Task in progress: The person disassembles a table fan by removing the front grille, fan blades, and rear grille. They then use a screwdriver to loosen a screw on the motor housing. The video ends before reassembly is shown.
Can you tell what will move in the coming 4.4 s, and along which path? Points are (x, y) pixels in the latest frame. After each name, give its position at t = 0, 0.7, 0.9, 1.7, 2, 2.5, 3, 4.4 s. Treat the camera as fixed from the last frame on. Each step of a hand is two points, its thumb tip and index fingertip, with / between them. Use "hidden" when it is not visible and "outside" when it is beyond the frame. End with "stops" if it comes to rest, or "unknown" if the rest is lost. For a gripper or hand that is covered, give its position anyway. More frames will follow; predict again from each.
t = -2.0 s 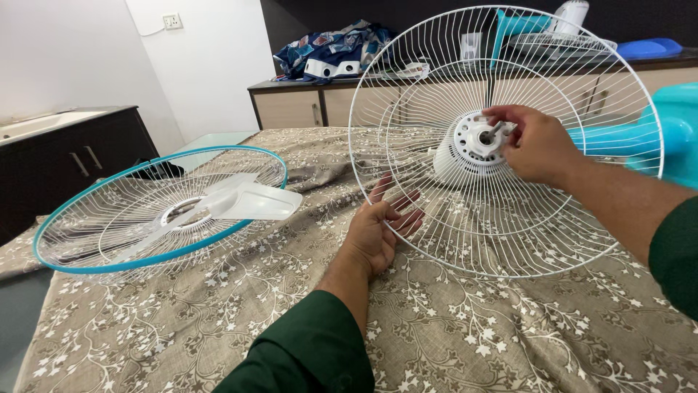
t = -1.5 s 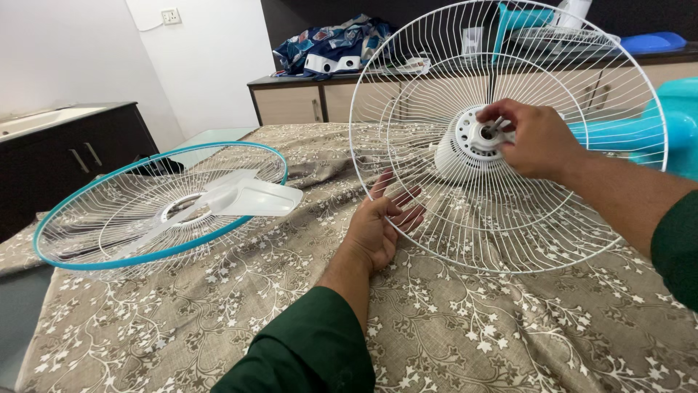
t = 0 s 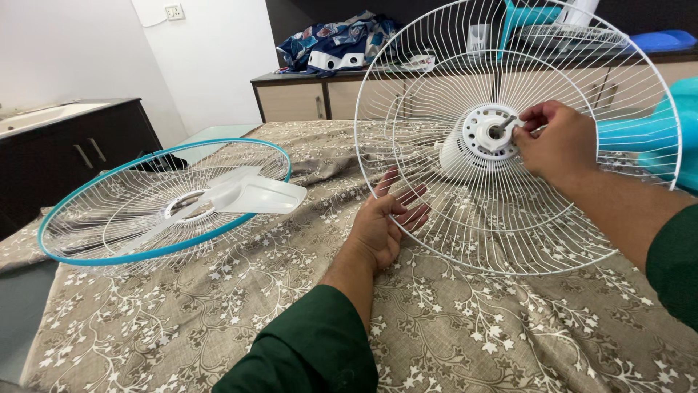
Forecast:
right hand: (516, 134)/(525, 123) (479, 150)/(489, 128) (488, 156)/(480, 141) (488, 163)/(482, 137) (480, 154)/(510, 127) (487, 157)/(492, 128) (485, 156)/(519, 127) (484, 155)/(489, 146)

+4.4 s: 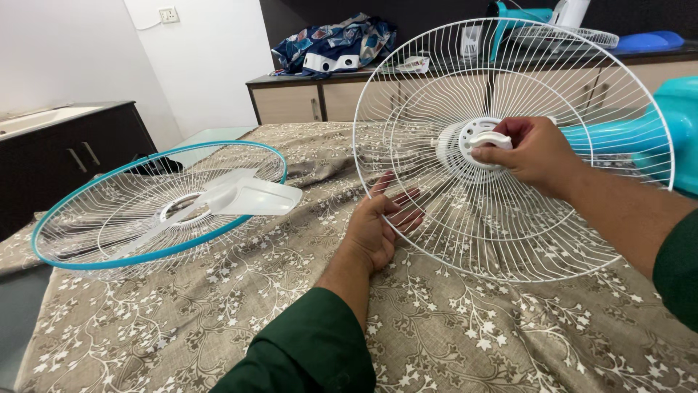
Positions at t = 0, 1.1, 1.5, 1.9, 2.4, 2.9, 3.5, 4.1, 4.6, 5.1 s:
white wire fan grille: (489, 144) (481, 160) (482, 178) (479, 170) (418, 132) (347, 116) (191, 149) (3, 195) outside outside
white plastic lock nut: (491, 142) (508, 164) (521, 171) (535, 161) (687, 89) (508, 253) (523, 269) (369, 271) (297, 240) (296, 196)
translucent white fan blades: (220, 195) (220, 195) (220, 195) (220, 195) (220, 195) (220, 195) (220, 195) (220, 195) (221, 196) (234, 161)
left hand: (393, 207)/(392, 172) (378, 203)/(385, 180) (371, 209)/(384, 190) (359, 204)/(378, 189) (330, 196)/(338, 187) (303, 193)/(310, 187) (158, 182)/(177, 200) outside outside outside
right hand: (477, 155)/(481, 146) (488, 169)/(480, 166) (498, 172)/(491, 182) (536, 130)/(527, 170) (665, 81)/(657, 101) (484, 252)/(497, 247) (485, 255)/(493, 257) (342, 240)/(351, 244) (283, 198)/(284, 229) (306, 159)/(300, 168)

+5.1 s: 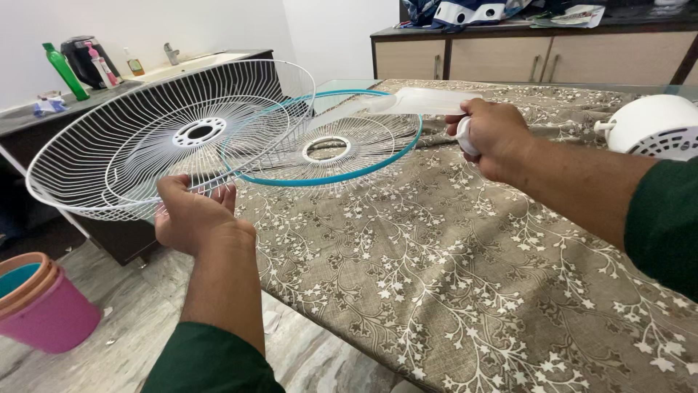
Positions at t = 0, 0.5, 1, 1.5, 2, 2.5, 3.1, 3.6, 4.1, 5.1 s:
white wire fan grille: (196, 133) (120, 131) (301, 97) (312, 123) (318, 132) (320, 138) stops
white plastic lock nut: (466, 136) (487, 113) (476, 132) (534, 182) (471, 229) (461, 204) stops
translucent white fan blades: (376, 105) (403, 62) (343, 63) (354, 120) stops
turquoise fan body with white motor: (663, 131) (663, 131) (663, 131) (663, 131) (663, 131) (663, 131) (663, 131) (663, 131) (663, 131) outside
left hand: (180, 179)/(188, 191) (129, 174)/(89, 202) (271, 144)/(278, 153) (304, 126)/(294, 149) (310, 119)/(311, 144) (323, 152)/(320, 186) (447, 210)/(443, 197) (602, 198)/(578, 186) outside/(682, 192) outside
right hand: (467, 104)/(457, 114) (503, 70)/(494, 76) (470, 85)/(458, 103) (507, 142)/(503, 175) (486, 220)/(477, 212) (501, 226)/(510, 220) outside unknown

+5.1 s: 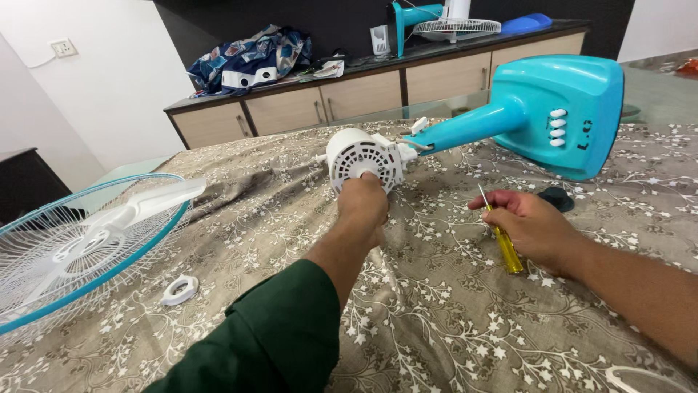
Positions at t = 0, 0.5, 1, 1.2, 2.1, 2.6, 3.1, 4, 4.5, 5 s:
turquoise fan body with white motor: (477, 124) (475, 129) (470, 137) stops
yellow screwdriver: (502, 238) (504, 239) (408, 227) (402, 232) (393, 226) (392, 224) (385, 219) (397, 224) (394, 225) (390, 223)
left hand: (371, 174)/(381, 187) (378, 199)/(389, 220) (412, 248)/(398, 243) (411, 255)/(393, 235) (407, 243)/(387, 228) (405, 238)/(388, 229) (398, 239)/(388, 227) (393, 221)/(403, 229) (387, 218)/(400, 229) (384, 221)/(401, 228)
right hand: (486, 218)/(472, 215) (481, 220)/(474, 216) (392, 206)/(390, 215) (397, 210)/(393, 220) (388, 205)/(386, 215) (392, 204)/(387, 214) (390, 205)/(374, 224) (392, 208)/(385, 220) (393, 209)/(384, 222) (397, 209)/(390, 224)

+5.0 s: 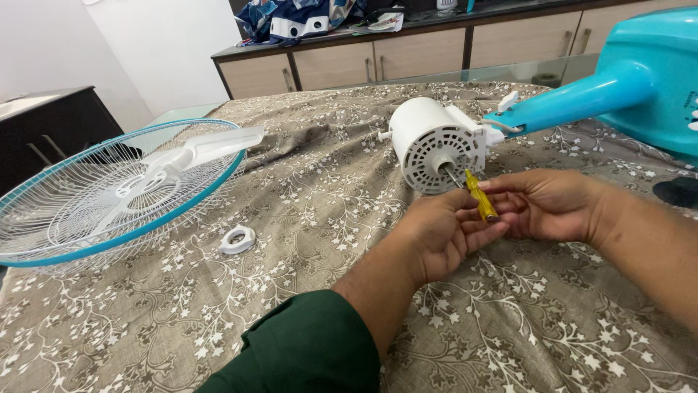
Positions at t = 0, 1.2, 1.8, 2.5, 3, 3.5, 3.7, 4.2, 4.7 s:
yellow screwdriver: (479, 194) (481, 179) (485, 178) (483, 179) (478, 184) (453, 191) (453, 184) (448, 165) (454, 183)
left hand: (476, 192)/(495, 201) (471, 177)/(455, 184) (469, 176)/(454, 184) (470, 175)/(457, 182) (520, 209)/(474, 177) (479, 222)/(445, 232) (475, 205)/(437, 218) (454, 158)/(465, 174) (456, 167)/(466, 189)
right hand: (489, 180)/(475, 196) (485, 163)/(476, 175) (491, 164)/(476, 166) (485, 166)/(474, 169) (485, 164)/(465, 170) (474, 166)/(468, 200) (459, 172)/(470, 197) (454, 175)/(469, 197) (461, 174)/(472, 200)

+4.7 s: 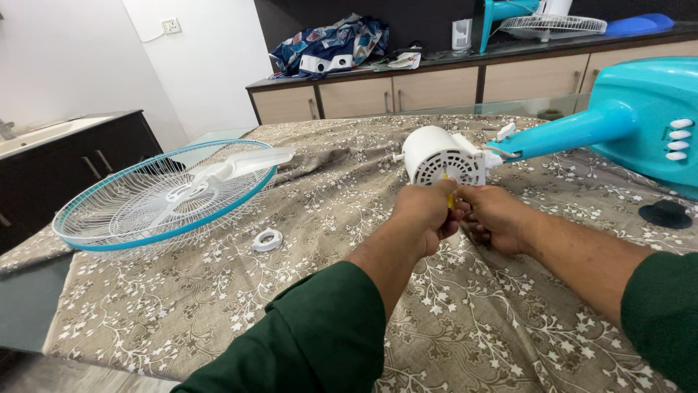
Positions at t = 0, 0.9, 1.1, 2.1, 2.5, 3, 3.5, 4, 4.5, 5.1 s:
yellow screwdriver: (448, 192) (471, 193) (472, 181) (477, 177) (475, 180) (475, 175) (474, 176) (474, 174) (467, 175) (488, 214)
left hand: (450, 179)/(458, 197) (461, 171)/(457, 198) (440, 175)/(424, 159) (436, 190)/(443, 140) (436, 188)/(443, 140) (438, 189)/(443, 141) (437, 189)/(444, 139) (439, 190)/(442, 141) (439, 192)/(440, 138) (452, 180)/(459, 188)
right hand: (456, 187)/(464, 208) (465, 178)/(460, 202) (476, 174)/(471, 195) (470, 182)/(480, 175) (481, 169)/(477, 198) (465, 177)/(485, 177) (474, 166)/(478, 186) (469, 172)/(485, 181) (465, 182)/(480, 181) (487, 199)/(477, 212)

